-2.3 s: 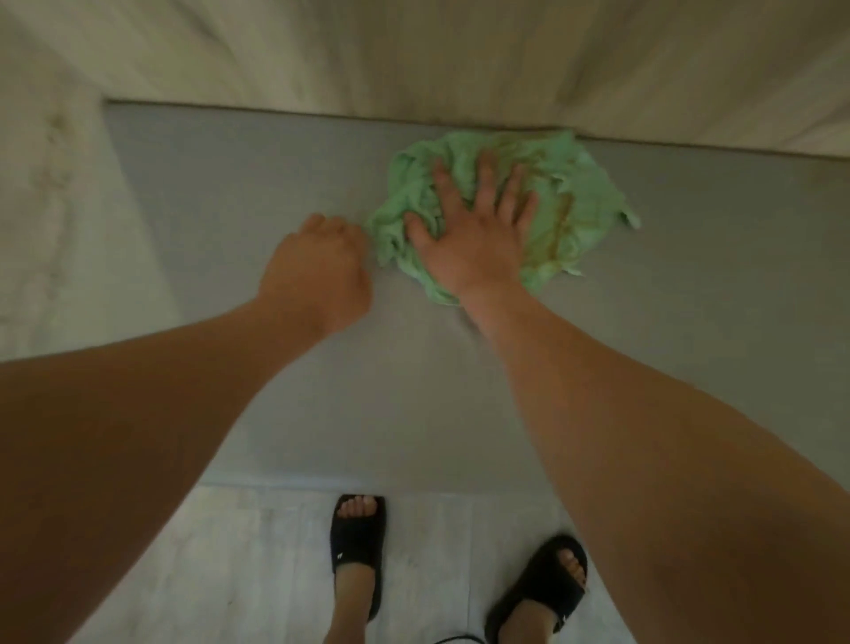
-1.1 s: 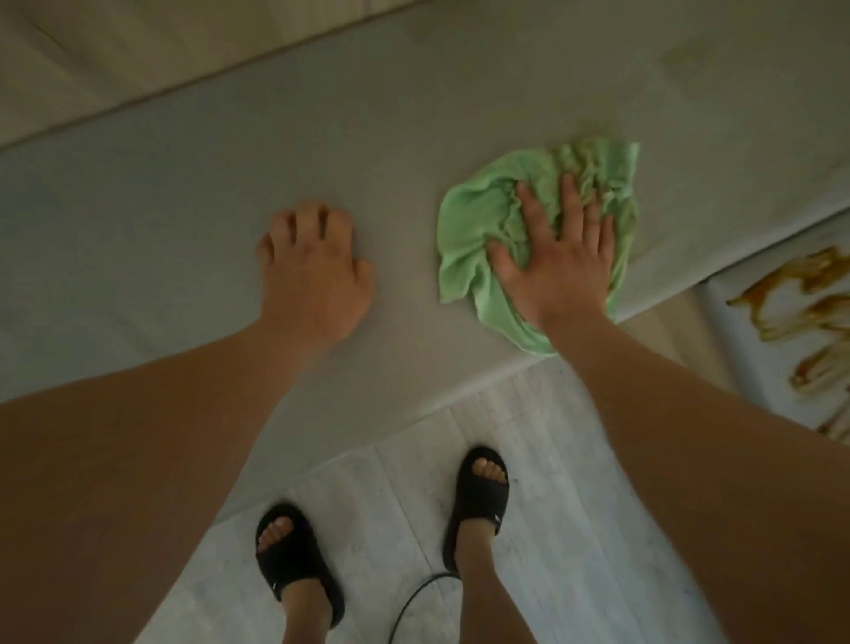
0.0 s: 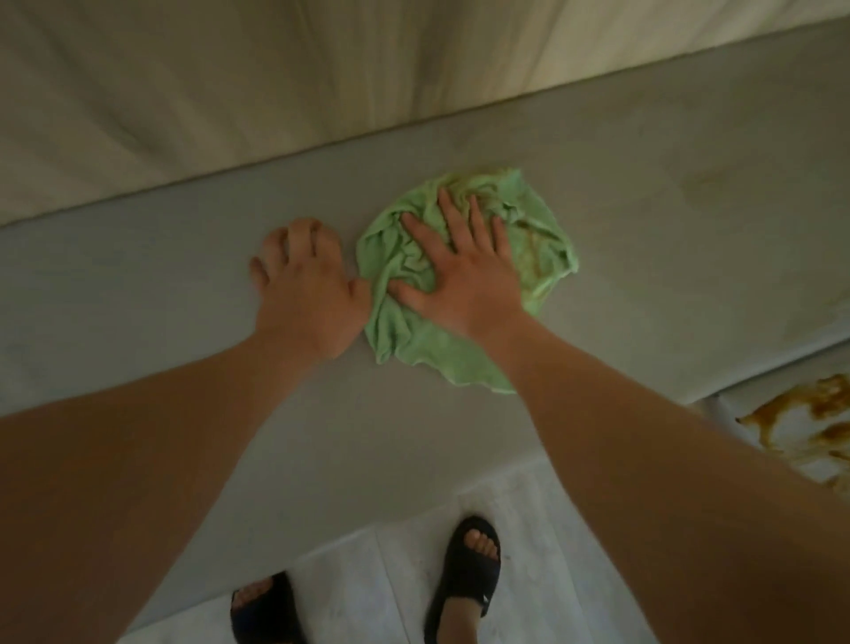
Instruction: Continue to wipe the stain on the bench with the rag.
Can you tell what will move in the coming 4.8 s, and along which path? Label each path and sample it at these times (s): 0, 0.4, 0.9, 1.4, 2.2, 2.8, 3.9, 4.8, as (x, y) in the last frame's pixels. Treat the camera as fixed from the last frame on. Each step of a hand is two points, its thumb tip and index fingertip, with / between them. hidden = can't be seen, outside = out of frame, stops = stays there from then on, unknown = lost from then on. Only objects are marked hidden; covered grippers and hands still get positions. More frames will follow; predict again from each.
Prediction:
green rag: (465, 272) (441, 193) (605, 137) (566, 148) (551, 291) (571, 184) (677, 387) outside
left hand: (359, 280)/(326, 245) (420, 280)/(358, 196) (454, 291)/(371, 192) (453, 294)/(367, 196) (454, 292)/(370, 197) (444, 293)/(373, 194) (615, 394)/(592, 370) (724, 137)/(716, 157)
right hand: (394, 281)/(410, 211) (404, 168)/(396, 141) (548, 109)/(603, 87) (529, 140)/(546, 100) (509, 311)/(515, 259) (527, 175)/(553, 129) (642, 417)/(633, 381) outside

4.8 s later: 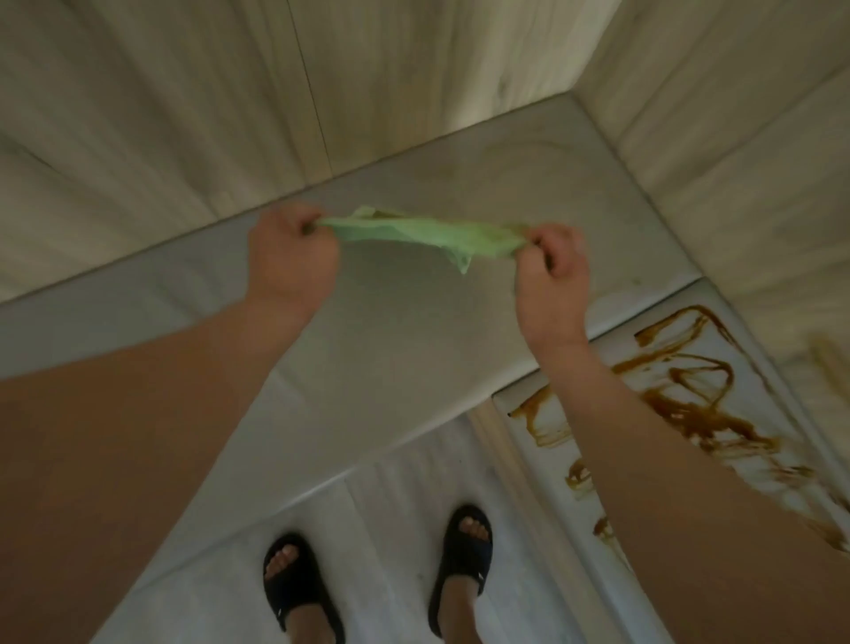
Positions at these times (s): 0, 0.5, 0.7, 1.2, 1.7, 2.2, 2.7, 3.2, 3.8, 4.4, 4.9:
green rag: (425, 235) (413, 327) (412, 330) (414, 339) (430, 381) (467, 356) (523, 310) (566, 274) (482, 210) (441, 179) (512, 147)
left hand: (320, 234)/(338, 242) (374, 403)/(378, 401) (365, 328)/(354, 330) (360, 290)/(354, 286) (369, 375)/(365, 373) (400, 352)/(398, 343) (422, 295)/(408, 281) (418, 281)/(379, 234) (403, 314)/(379, 234) stops
right hand: (523, 251)/(514, 254) (482, 376)/(485, 385) (471, 313)/(472, 309) (467, 274)/(471, 266) (451, 382)/(467, 367) (449, 330)/(505, 309) (489, 293)/(545, 280) (524, 258)/(580, 245) (435, 191)/(501, 181) (400, 207)/(394, 176) (470, 150)/(486, 133)

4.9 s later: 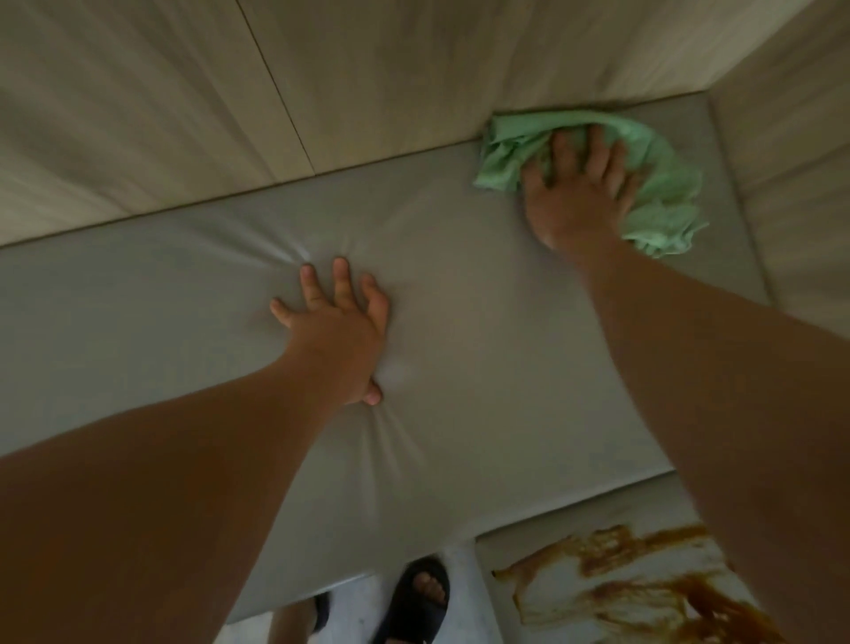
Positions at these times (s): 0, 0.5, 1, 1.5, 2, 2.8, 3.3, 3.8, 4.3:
green rag: (598, 175) (529, 263) (517, 230) (636, 165) (696, 139) (761, 341) (726, 333) (585, 306) (687, 237)
left hand: (379, 391)/(364, 274) (379, 395)/(366, 276) (371, 408)/(372, 290) (522, 290)/(505, 174) (534, 295)/(516, 167) (532, 300)/(519, 172) (543, 299)/(533, 174) (477, 316)/(496, 190) (473, 313)/(486, 194)
right hand: (531, 166)/(562, 137) (447, 289)/(480, 244) (459, 264)/(462, 216) (577, 159)/(616, 129) (672, 115)/(709, 104) (747, 318)/(770, 325) (709, 325)/(739, 323) (545, 318)/(554, 314) (628, 222)/(658, 183)

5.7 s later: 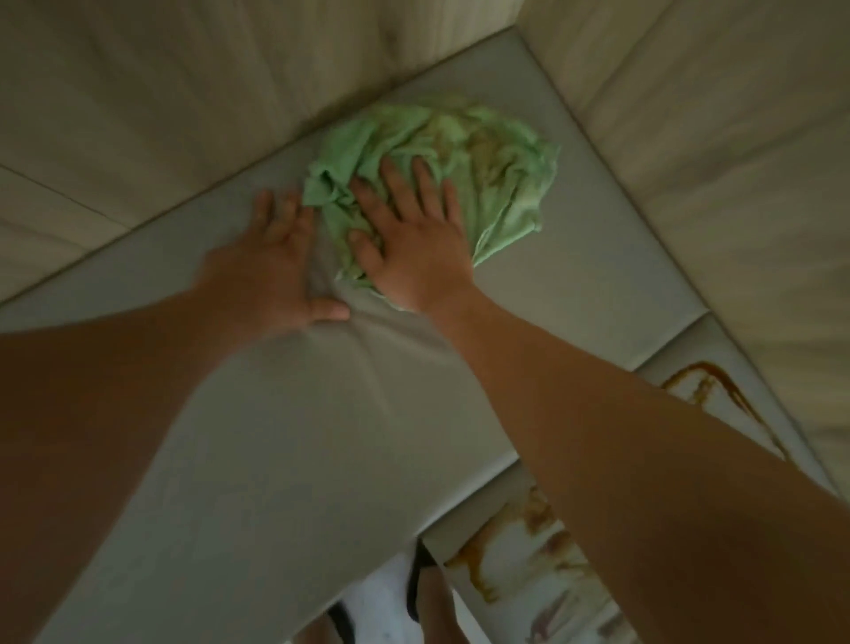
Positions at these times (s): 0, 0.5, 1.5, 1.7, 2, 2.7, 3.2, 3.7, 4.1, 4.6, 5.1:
green rag: (432, 186) (605, 243) (309, 265) (255, 364) (463, 319) (313, 440) hidden hidden hidden hidden hidden
left hand: (351, 311)/(304, 194) (345, 304)/(314, 225) (89, 404)/(92, 363) (76, 446)/(72, 412) (197, 419)/(192, 384) (119, 507)/(150, 463) unknown
right hand: (359, 238)/(363, 186) (546, 263)/(585, 219) (203, 339)/(218, 274) (205, 491)/(183, 432) (417, 358)/(440, 293) (269, 460)/(274, 451) unknown

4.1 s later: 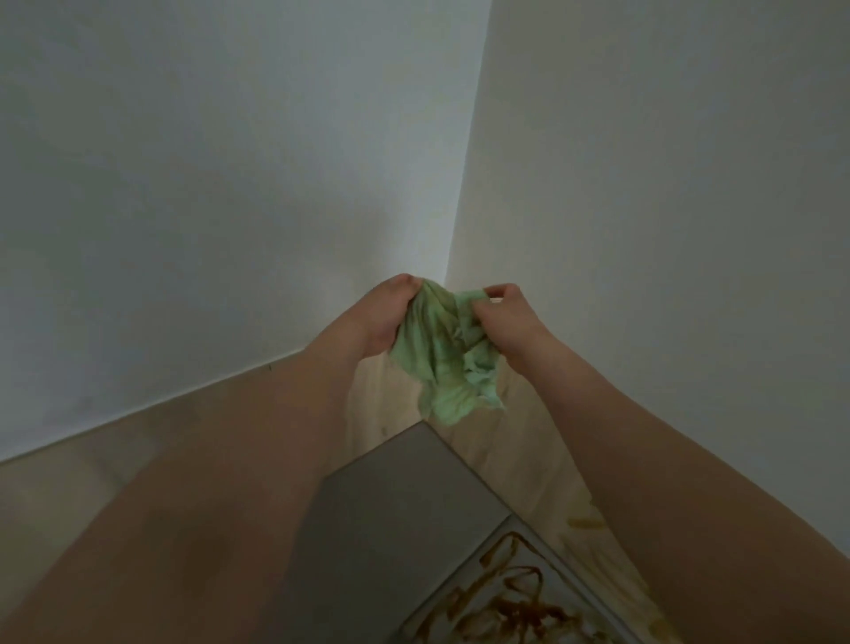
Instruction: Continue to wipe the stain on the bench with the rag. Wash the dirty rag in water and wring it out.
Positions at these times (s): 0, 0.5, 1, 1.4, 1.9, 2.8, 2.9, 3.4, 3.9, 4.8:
green rag: (446, 348) (515, 361) (428, 495) hidden hidden hidden hidden hidden hidden hidden
left hand: (413, 287)/(431, 306) (512, 307)/(495, 297) (341, 458)/(347, 471) unknown
right hand: (475, 304)/(481, 295) (550, 308)/(530, 299) (501, 459)/(488, 415) outside unknown

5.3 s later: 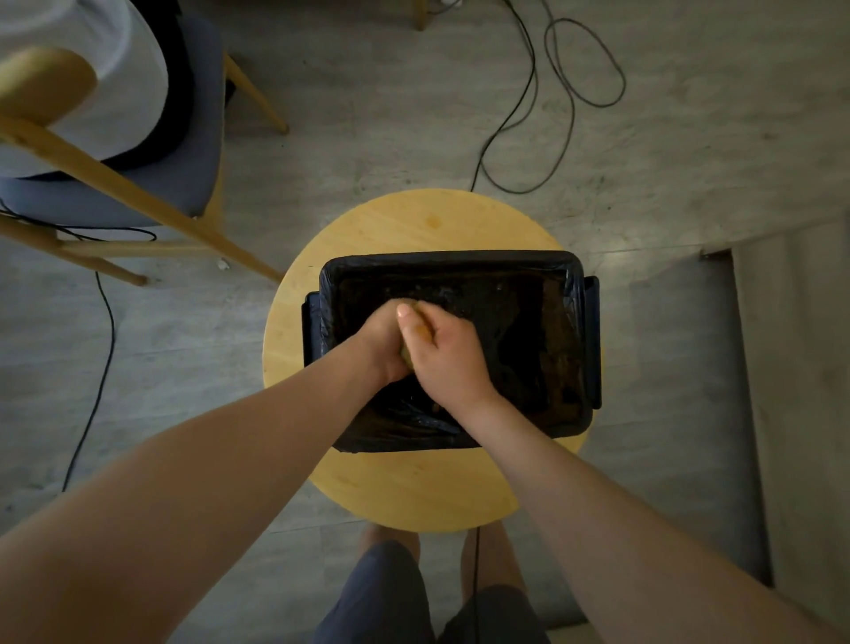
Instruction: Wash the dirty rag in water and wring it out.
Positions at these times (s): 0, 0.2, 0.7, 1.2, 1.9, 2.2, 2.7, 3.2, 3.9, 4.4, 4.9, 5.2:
green rag: (412, 337) (430, 320) (445, 331) (411, 330) (449, 334) (423, 340) (434, 322) (453, 326) (442, 337) (441, 330) (465, 332) (476, 335)
left hand: (414, 324)/(429, 330) (412, 307)/(424, 318) (416, 320)/(427, 322) (408, 320)/(429, 338) (413, 314)/(435, 329) (428, 303)/(454, 327) (413, 302)/(430, 302) (415, 315)/(421, 312) (431, 301)/(456, 323) (434, 326)/(451, 323) (457, 370)/(455, 311) (483, 360)/(481, 325)
right hand: (407, 307)/(400, 333) (419, 302)/(418, 329) (451, 312)/(475, 312) (405, 315)/(396, 341) (461, 314)/(511, 301) (431, 310)/(420, 327) (463, 291)/(470, 297) (486, 304)/(507, 288) (442, 306)/(443, 321) (459, 297)/(464, 322) (476, 295)/(457, 306) (495, 314)/(461, 320)

